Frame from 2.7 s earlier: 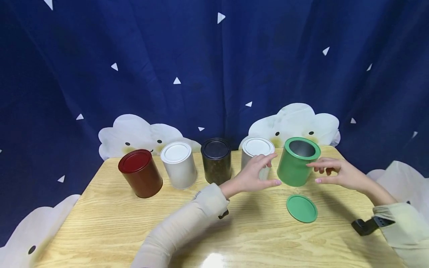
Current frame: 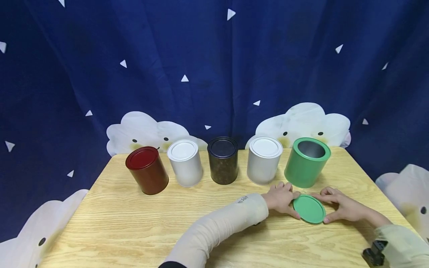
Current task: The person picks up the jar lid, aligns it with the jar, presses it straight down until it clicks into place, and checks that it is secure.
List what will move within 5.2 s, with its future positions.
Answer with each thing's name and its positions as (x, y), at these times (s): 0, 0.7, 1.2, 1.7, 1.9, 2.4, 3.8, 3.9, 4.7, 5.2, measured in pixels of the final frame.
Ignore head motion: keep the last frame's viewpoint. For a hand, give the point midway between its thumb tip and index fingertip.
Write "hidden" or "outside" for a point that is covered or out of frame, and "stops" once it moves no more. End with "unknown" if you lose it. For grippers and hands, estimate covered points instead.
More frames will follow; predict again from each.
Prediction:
green round jar lid: (309, 209) (314, 205) (317, 197) (321, 192) (321, 188) (321, 178) (316, 152) (316, 151) (312, 147) (312, 147)
left hand: (303, 206) (306, 200) (307, 193) (310, 188) (310, 184) (308, 176) (307, 152) (307, 151) stops
right hand: (317, 207) (323, 202) (326, 196) (330, 191) (331, 187) (331, 179) (327, 152) (327, 150) (323, 147) (323, 147)

